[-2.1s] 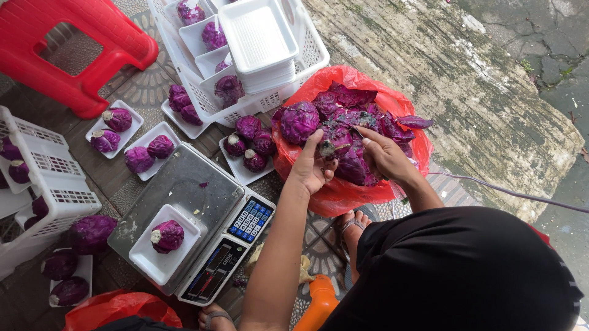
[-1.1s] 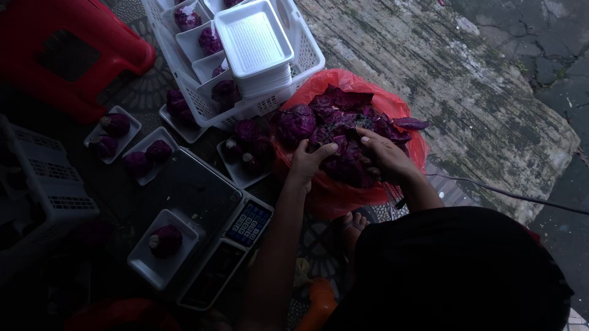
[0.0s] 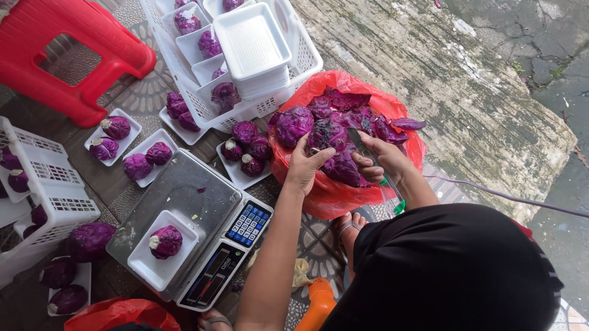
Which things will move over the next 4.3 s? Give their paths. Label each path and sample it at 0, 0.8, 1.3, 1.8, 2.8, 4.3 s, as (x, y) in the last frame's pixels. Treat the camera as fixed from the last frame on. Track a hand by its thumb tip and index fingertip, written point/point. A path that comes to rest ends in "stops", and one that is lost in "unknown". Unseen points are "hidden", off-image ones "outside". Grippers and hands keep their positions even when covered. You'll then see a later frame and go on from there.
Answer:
small red cabbage with dark stem: (328, 140) (328, 143) (330, 141) (332, 140) (334, 142) (341, 134)
knife with green handle: (367, 154) (376, 166) (390, 170) hidden hidden (391, 171)
left hand: (341, 152)/(322, 131) (347, 148)/(308, 131) (338, 153)/(310, 122) (333, 148)/(315, 124) (335, 159)/(318, 121) (347, 163)/(328, 119)
right hand: (364, 141)/(358, 147) (363, 136)/(358, 125) (373, 140)/(370, 146) (359, 147)/(347, 124) (370, 135)/(358, 121) (365, 128)/(363, 137)

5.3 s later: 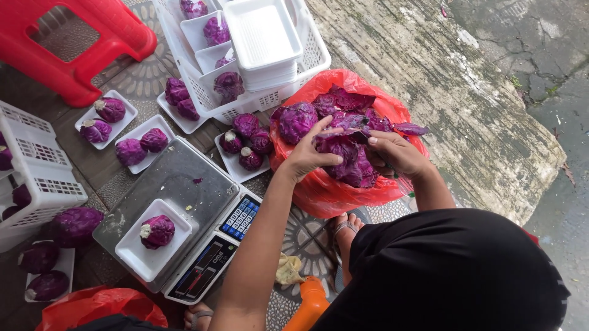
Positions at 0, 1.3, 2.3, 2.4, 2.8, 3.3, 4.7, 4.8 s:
small red cabbage with dark stem: (336, 149) (333, 149) (335, 147) (336, 146) (344, 145) (327, 159) (322, 155) (323, 155)
left hand: (342, 166)/(330, 117) (338, 151)/(327, 131) (343, 158)/(333, 136) (344, 158)/(333, 135) (357, 152)/(330, 135) (338, 173)/(324, 146) (332, 153)/(324, 145) (333, 155)/(324, 144)
right hand: (371, 139)/(368, 150) (369, 140)/(378, 123) (363, 150)/(348, 137) (365, 146)/(350, 135) (370, 146)/(357, 133) (372, 141)/(365, 131) (355, 152)/(339, 139) (356, 148)/(340, 136)

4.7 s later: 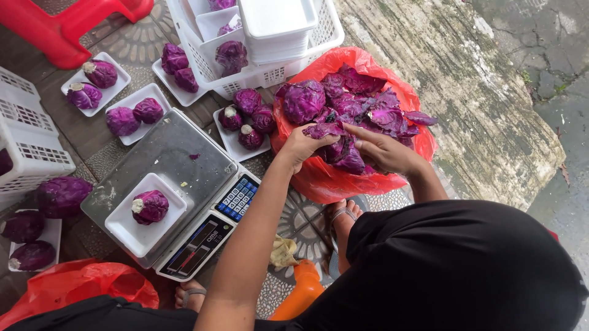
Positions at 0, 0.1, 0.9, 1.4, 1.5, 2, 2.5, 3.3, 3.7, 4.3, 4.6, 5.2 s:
small red cabbage with dark stem: (328, 141) (329, 141) (324, 131) (324, 125) (328, 127) (325, 130) (324, 144) (325, 142) (325, 139) (322, 143) (320, 134) (320, 133)
knife with green handle: hidden hidden hidden hidden hidden hidden hidden (365, 163) (371, 160) (361, 157) (356, 155) (345, 152)
left hand: (339, 139)/(330, 130) (340, 141)/(331, 129) (315, 124)/(319, 125) (315, 118)/(320, 122) (318, 119)/(324, 124) (308, 115)/(321, 130) (316, 126)/(319, 141) (309, 123)/(328, 139) (313, 125)/(326, 138) (337, 159)/(320, 126) (340, 152)/(311, 108) (339, 152)/(311, 113)
right hand: (363, 140)/(346, 125) (364, 136)/(348, 122) (368, 134)/(371, 125) (348, 149)/(344, 118) (351, 144)/(343, 117) (354, 146)/(342, 132) (380, 117)/(373, 103) (356, 141)/(342, 121) (364, 134)/(352, 118) (371, 132)/(373, 116) (354, 155)/(344, 130) (353, 157)/(337, 138)

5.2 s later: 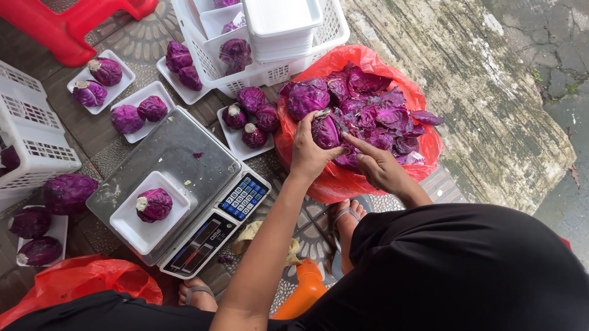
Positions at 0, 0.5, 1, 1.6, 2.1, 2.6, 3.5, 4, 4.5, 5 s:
small red cabbage with dark stem: (327, 131) (329, 131) (330, 133) (335, 137) (333, 134) (333, 135) (323, 134) (332, 140) stops
knife with green handle: (352, 150) (356, 149) (354, 146) hidden hidden hidden hidden hidden hidden (366, 162)
left hand: (346, 150)/(318, 111) (349, 149)/(317, 112) (351, 150)/(318, 114) (352, 162)/(331, 119) (350, 157)/(325, 116) (348, 157)/(325, 118) (332, 143)/(323, 121) (328, 141)/(336, 125) (327, 140)/(337, 130) (324, 154)/(328, 129)
right hand: (360, 155)/(344, 136) (359, 153)/(346, 129) (360, 150)/(347, 129) (377, 122)/(368, 100) (361, 144)/(348, 119) (360, 138)/(345, 122) (371, 138)/(366, 108) (360, 144)/(347, 120) (358, 143)/(344, 120) (355, 134)/(343, 120)

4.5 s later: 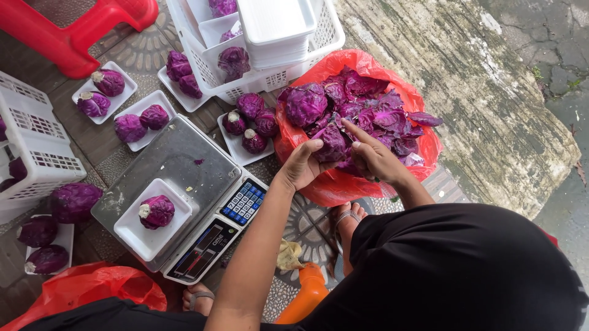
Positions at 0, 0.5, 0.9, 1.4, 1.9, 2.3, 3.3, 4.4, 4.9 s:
small red cabbage with dark stem: (329, 144) (328, 146) (319, 140) (320, 134) (323, 134) (329, 141) (321, 112) (324, 120) (322, 128)
knife with green handle: hidden (366, 164) (367, 154) (362, 156) (357, 158) (356, 154) (353, 146) (355, 144) (366, 148)
left hand: (325, 143)/(335, 133) (322, 157)/(327, 132) (312, 147)/(318, 126) (299, 126)/(320, 127) (313, 124)/(322, 127) (306, 125)/(335, 132) (312, 103)/(323, 114) (307, 99)/(329, 113) (315, 110)/(322, 120)
right hand: (356, 145)/(342, 122) (353, 136)/(341, 123) (362, 134)/(357, 118) (347, 156)/(340, 124) (353, 141)/(338, 120) (362, 148)/(344, 126) (351, 129)/(338, 105) (353, 134)/(344, 109) (360, 131)/(346, 117)

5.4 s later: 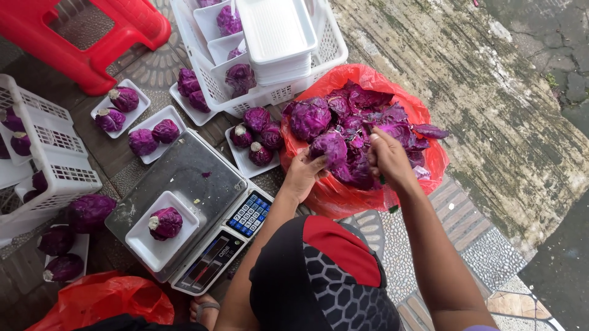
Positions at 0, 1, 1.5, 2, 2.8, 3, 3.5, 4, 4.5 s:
small red cabbage with dark stem: (329, 150) (331, 148) (331, 149) (327, 150) (330, 147) (324, 141) (329, 142) (336, 146) (343, 141)
knife with green handle: (379, 171) (327, 197) hidden hidden hidden hidden hidden hidden hidden
left hand: (333, 155)/(325, 149) (346, 161)/(323, 134) (342, 164)/(325, 140) (340, 155)/(329, 138) (335, 148)/(329, 134) (334, 143)/(326, 124) (318, 125)/(335, 132) (329, 154)/(335, 122) (349, 159)/(331, 119)
right hand: (375, 137)/(368, 125) (347, 153)/(348, 134) (355, 147)/(352, 139) (359, 139)/(355, 131) (354, 129)/(357, 124) (352, 130)/(354, 125) (366, 141)/(373, 111) (359, 153)/(365, 134) (357, 157)/(362, 138)

